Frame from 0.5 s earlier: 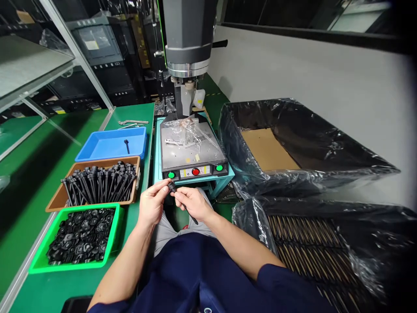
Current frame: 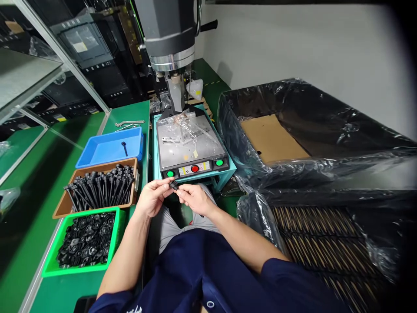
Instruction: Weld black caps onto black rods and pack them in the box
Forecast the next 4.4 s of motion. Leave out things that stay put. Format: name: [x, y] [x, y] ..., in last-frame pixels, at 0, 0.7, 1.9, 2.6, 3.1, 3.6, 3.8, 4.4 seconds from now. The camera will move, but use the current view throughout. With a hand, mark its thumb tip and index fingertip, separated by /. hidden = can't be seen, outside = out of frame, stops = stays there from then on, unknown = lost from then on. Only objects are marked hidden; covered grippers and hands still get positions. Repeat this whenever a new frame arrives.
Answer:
clear plastic film: [189, 130] [189, 130] [191, 124] [182, 120] [183, 119] [192, 125] [196, 130] [198, 131]
black rod: [184, 196] [198, 196] [194, 138] [183, 129] stops
black round cap: [173, 184] [188, 176] [191, 124] [181, 117] stops
left hand: [170, 185]/[169, 181] [187, 180]/[185, 174] [165, 116]/[154, 113] [163, 108]/[150, 106] [161, 109]/[148, 108] [182, 134]/[171, 119] [184, 138]/[175, 127] [174, 130]/[170, 126]
right hand: [176, 191]/[182, 201] [188, 178]/[185, 184] [189, 129]/[187, 127] [182, 117]/[180, 115] [180, 119]/[179, 121] [208, 113]/[207, 110] [234, 108]/[219, 114] [224, 121]/[226, 122]

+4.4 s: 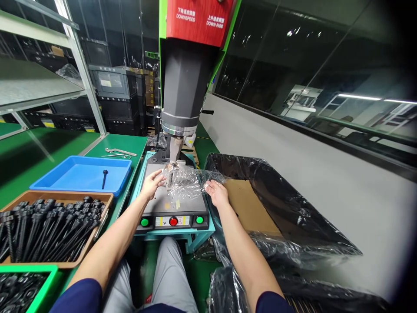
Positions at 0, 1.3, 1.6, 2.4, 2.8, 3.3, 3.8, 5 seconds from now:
clear plastic film: [186, 181] [182, 186] [182, 185] [181, 187] [182, 189] [182, 189] [182, 189] [175, 190]
left hand: [164, 175]/[161, 170] [161, 184]/[158, 177] [159, 184]/[156, 176] [158, 185]/[154, 177] [145, 200]/[137, 189] [144, 218]/[137, 208] [143, 217]/[137, 208] [157, 183]/[154, 175]
right hand: [211, 180]/[212, 181] [207, 189]/[206, 190] [209, 188]/[207, 187] [204, 193]/[203, 192] [210, 207]/[211, 205] [201, 219]/[207, 210] [199, 221]/[207, 211] [179, 178]/[179, 176]

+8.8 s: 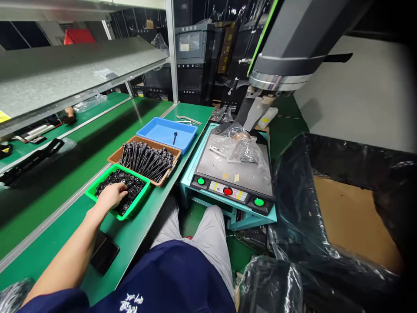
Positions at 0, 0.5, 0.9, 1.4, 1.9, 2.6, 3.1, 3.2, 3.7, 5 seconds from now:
clear plastic film: [238, 146] [238, 146] [238, 146] [238, 146] [238, 146] [238, 146] [237, 146] [238, 147] [236, 139] [240, 159]
black rod: hidden hidden hidden [205, 210] [202, 213] [227, 208] [238, 167] [236, 160] [242, 145] [236, 146]
black round cap: [124, 189] [160, 178] [177, 184] [188, 193] [197, 201] [225, 184] [245, 153] [247, 149] [248, 134] hidden
left hand: [126, 192]/[126, 190] [159, 180]/[160, 175] [179, 190]/[178, 182] [188, 197]/[191, 192] [195, 199]/[198, 196] [224, 180]/[222, 179] [228, 154]/[227, 153] [228, 152]/[227, 151] [232, 140]/[230, 139] [226, 164]/[220, 164]

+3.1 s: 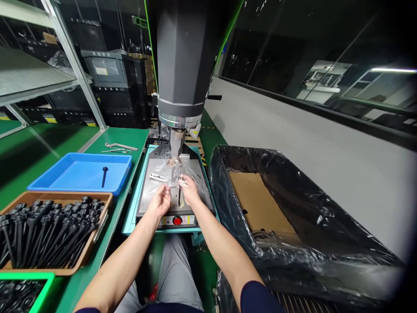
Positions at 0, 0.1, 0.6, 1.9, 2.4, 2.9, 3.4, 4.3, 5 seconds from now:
clear plastic film: [174, 172] [174, 173] [170, 167] [180, 184] [181, 190] [175, 190] [175, 190] [175, 184] [171, 186]
black rod: [180, 193] [176, 186] [178, 169] [174, 172] stops
black round cap: [180, 180] [181, 176] [178, 161] hidden hidden hidden [175, 161] stops
left hand: [165, 186]/[164, 185] [165, 185]/[163, 184] [163, 174]/[161, 173] [165, 201]/[160, 201] [159, 212]/[160, 208] [154, 212]/[152, 207] [152, 215]/[149, 210] [162, 162]/[158, 167] [153, 165]/[149, 171]
right hand: [178, 180]/[179, 176] [179, 176]/[180, 172] [174, 162]/[176, 158] [185, 178]/[186, 173] [192, 185]/[192, 178] [190, 192]/[191, 184] [194, 217]/[194, 205] [201, 194]/[195, 195] [199, 194]/[195, 192]

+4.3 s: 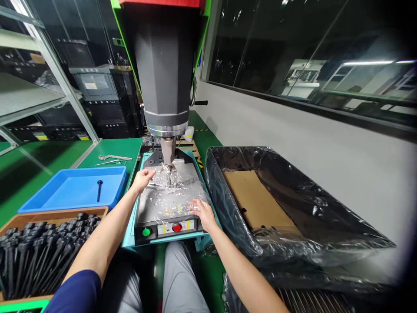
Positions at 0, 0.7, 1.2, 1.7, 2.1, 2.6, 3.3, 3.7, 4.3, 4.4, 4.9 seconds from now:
left hand: [157, 171]/[153, 176] [147, 174]/[145, 181] [151, 172]/[148, 172] unknown
right hand: [197, 199]/[192, 200] [195, 198]/[191, 197] [197, 197]/[193, 198] [198, 196]/[194, 199] [196, 200]/[194, 204] [201, 204]/[201, 207] [207, 224]/[216, 215] stops

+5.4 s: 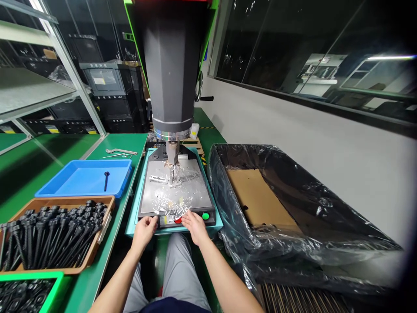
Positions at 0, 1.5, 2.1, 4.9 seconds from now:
clear plastic film: [173, 191] [170, 168] [171, 173] [169, 183]
black rod: [173, 174] [175, 167] [177, 210] hidden
black round cap: hidden [174, 161] [169, 205] hidden
left hand: [158, 215]/[156, 225] [149, 165]/[144, 157] [144, 182]/[140, 181] outside
right hand: [188, 210]/[188, 214] [173, 160]/[173, 160] [163, 214]/[166, 202] unknown

